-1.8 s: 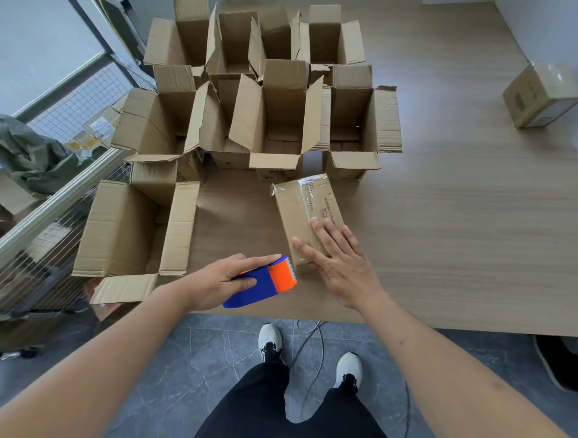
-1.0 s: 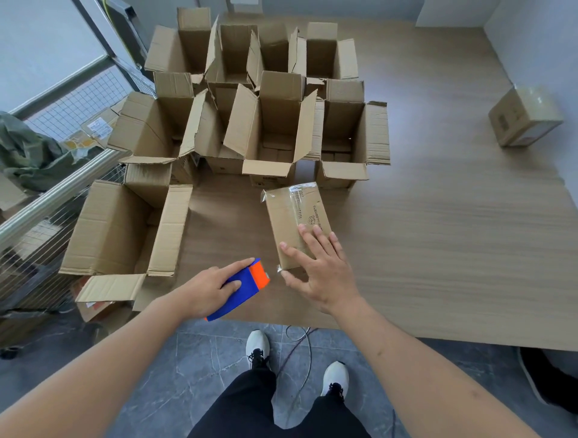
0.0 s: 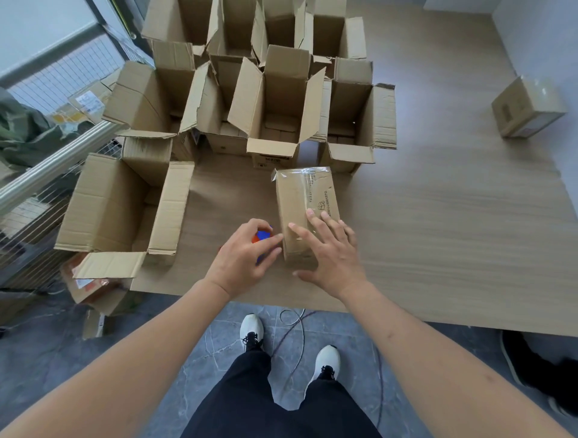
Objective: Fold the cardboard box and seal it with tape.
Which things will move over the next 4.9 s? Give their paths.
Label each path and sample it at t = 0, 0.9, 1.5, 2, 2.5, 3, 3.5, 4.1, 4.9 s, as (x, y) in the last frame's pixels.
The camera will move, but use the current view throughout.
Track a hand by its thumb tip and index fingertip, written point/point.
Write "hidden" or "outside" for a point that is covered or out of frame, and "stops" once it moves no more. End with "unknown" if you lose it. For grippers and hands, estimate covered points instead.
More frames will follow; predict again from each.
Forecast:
blue and orange tape dispenser: (257, 242) (240, 254) stops
small cardboard box with printed logo: (307, 212) (313, 216) (312, 214) (332, 224) (319, 241) (318, 236) (323, 232) (326, 232) (320, 232)
left hand: (276, 247)/(279, 236) (304, 255)/(295, 245) (314, 256)/(315, 235) (321, 261)/(341, 232) (310, 276)/(322, 243) (309, 285)/(325, 241) (326, 281)/(321, 238) (324, 277)/(322, 238) (308, 275)/(311, 242)
right hand: (296, 277)/(296, 224) (345, 251)/(345, 240) (345, 250)/(348, 235) (360, 238)/(382, 216) (357, 230)/(347, 203) (358, 226)/(351, 213) (331, 280)/(340, 240) (329, 288)/(342, 246) (339, 271)/(343, 226)

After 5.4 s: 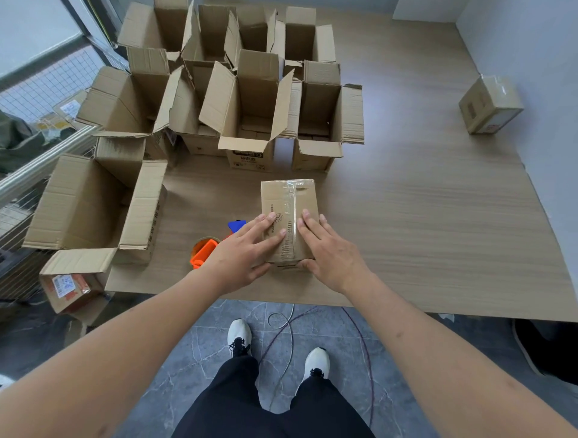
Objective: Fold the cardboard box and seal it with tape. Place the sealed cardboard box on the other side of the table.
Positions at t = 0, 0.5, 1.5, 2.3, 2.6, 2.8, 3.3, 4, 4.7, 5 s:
small cardboard box with printed logo: (290, 221) (291, 221) (306, 222) (354, 133) (404, 107) (440, 92) (490, 116) (545, 179) (508, 174) (492, 166)
left hand: (269, 264)/(281, 229) (265, 269)/(281, 229) (230, 209)/(237, 172) (279, 86)/(278, 22) (326, 24)/outside (363, 5)/outside (457, 32)/outside outside/(575, 105) (532, 107)/(522, 93) (513, 121)/(504, 111)
right hand: (298, 262)/(301, 216) (285, 267)/(300, 219) (256, 231)/(291, 194) (316, 109)/(373, 55) (398, 48)/outside outside outside outside (576, 132)/outside (538, 136)/(558, 117)

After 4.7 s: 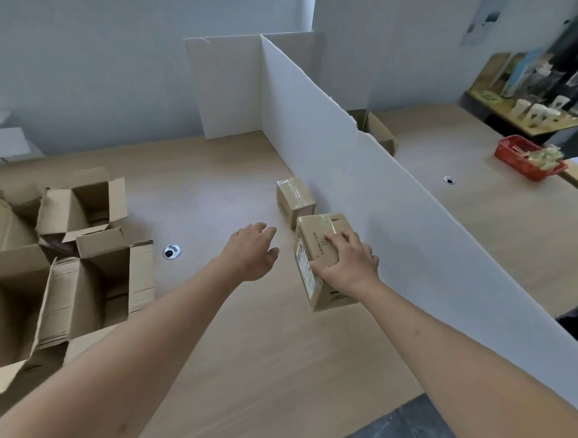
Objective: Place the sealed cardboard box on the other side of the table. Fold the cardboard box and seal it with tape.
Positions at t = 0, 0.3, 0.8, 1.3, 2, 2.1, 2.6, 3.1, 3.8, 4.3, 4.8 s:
small cardboard box with printed logo: (327, 260) (321, 248) (318, 242) (317, 236) (323, 226) stops
left hand: (275, 246)/(271, 229) (285, 242)/(279, 231) (289, 238)/(283, 228) (286, 233)/(280, 224) (237, 259)/(233, 242) (223, 268)/(216, 251) outside/(79, 409) outside outside outside outside
right hand: (312, 262)/(326, 234) (307, 251)/(320, 225) (310, 248)/(321, 222) (301, 231)/(314, 214) (258, 247)/(265, 225) (244, 256)/(250, 231) outside/(129, 391) outside outside outside outside

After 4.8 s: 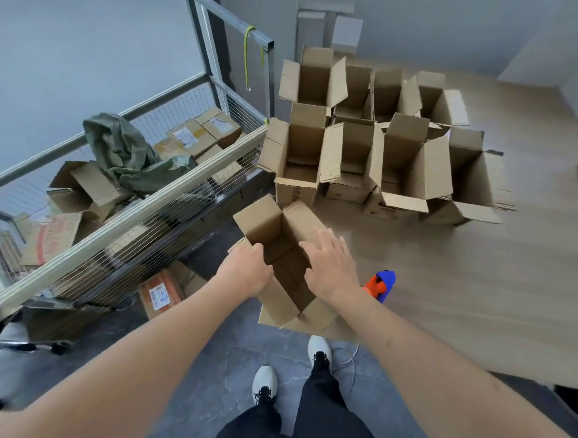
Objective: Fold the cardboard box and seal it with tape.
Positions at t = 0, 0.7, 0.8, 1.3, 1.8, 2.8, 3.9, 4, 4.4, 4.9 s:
oblong cardboard box with zipper-pattern flaps: (287, 264) (286, 265) (289, 262) (307, 269) (421, 289) (475, 290) (482, 292) (485, 295) (466, 291) (453, 286)
left hand: (269, 261)/(257, 260) (270, 260)/(271, 233) (267, 256)/(266, 232) (290, 234)/(286, 211) (392, 259)/(388, 233) (430, 276)/(424, 243) (468, 303)/(445, 243) (469, 303)/(445, 241) (442, 283)/(418, 261) (373, 308)/(367, 270)
right hand: (313, 268)/(303, 243) (334, 274)/(337, 249) (333, 270)/(336, 246) (362, 259)/(355, 230) (482, 274)/(468, 247) (517, 283)/(524, 255) (515, 285)/(516, 262) (517, 281)/(512, 269) (484, 300)/(487, 273) (478, 296)/(480, 271)

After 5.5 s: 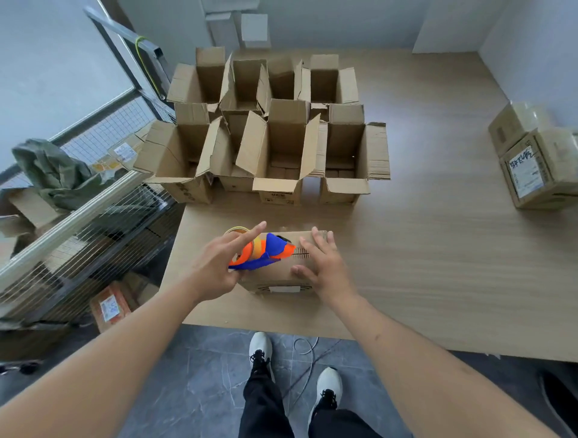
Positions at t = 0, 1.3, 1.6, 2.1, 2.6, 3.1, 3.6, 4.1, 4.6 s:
blue and orange tape dispenser: (258, 250) (273, 254) (282, 257) (286, 248) (283, 250) (227, 243) (137, 245) (135, 255) (122, 253)
oblong cardboard box with zipper-pattern flaps: (281, 265) (294, 263) (294, 263) (294, 263) (295, 261) (281, 261) (273, 260) (283, 258) (279, 255)
left hand: (240, 270)/(260, 221) (274, 262)/(286, 236) (273, 263)/(289, 235) (274, 264)/(289, 235) (276, 265)/(290, 236) (278, 249)/(293, 229) (204, 244)/(220, 243) (215, 252)/(230, 251) (208, 257)/(221, 252)
right hand: (294, 266)/(301, 238) (322, 251)/(318, 253) (353, 251)/(351, 256) (338, 246)/(342, 254) (336, 240)/(335, 229) (320, 244)/(321, 224) (319, 242)/(319, 223) (275, 250)/(301, 226) (243, 253)/(290, 227)

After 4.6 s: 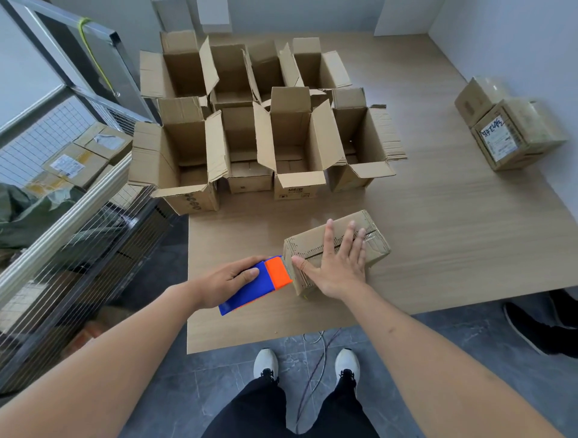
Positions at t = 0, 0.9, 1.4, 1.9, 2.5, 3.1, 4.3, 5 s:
blue and orange tape dispenser: (255, 284) (243, 270) (234, 256) (256, 272) (283, 303) (268, 298) (257, 302) (241, 294)
oblong cardboard box with zipper-pattern flaps: (335, 251) (334, 251) (313, 246) (314, 242) (314, 242) (314, 242) (313, 239) (305, 241)
left hand: (259, 269)/(273, 260) (255, 249)/(261, 248) (229, 263)/(248, 225) (247, 276)/(275, 242) (278, 295)/(300, 264) (272, 286)/(288, 263) (259, 288)/(274, 270) (245, 287)/(249, 261)
right hand: (295, 256)/(333, 221) (291, 256)/(332, 220) (297, 295)/(295, 229) (301, 259)/(287, 246) (344, 270)/(345, 274) (351, 272)/(351, 275) (308, 282)/(304, 249) (304, 290)/(303, 250)

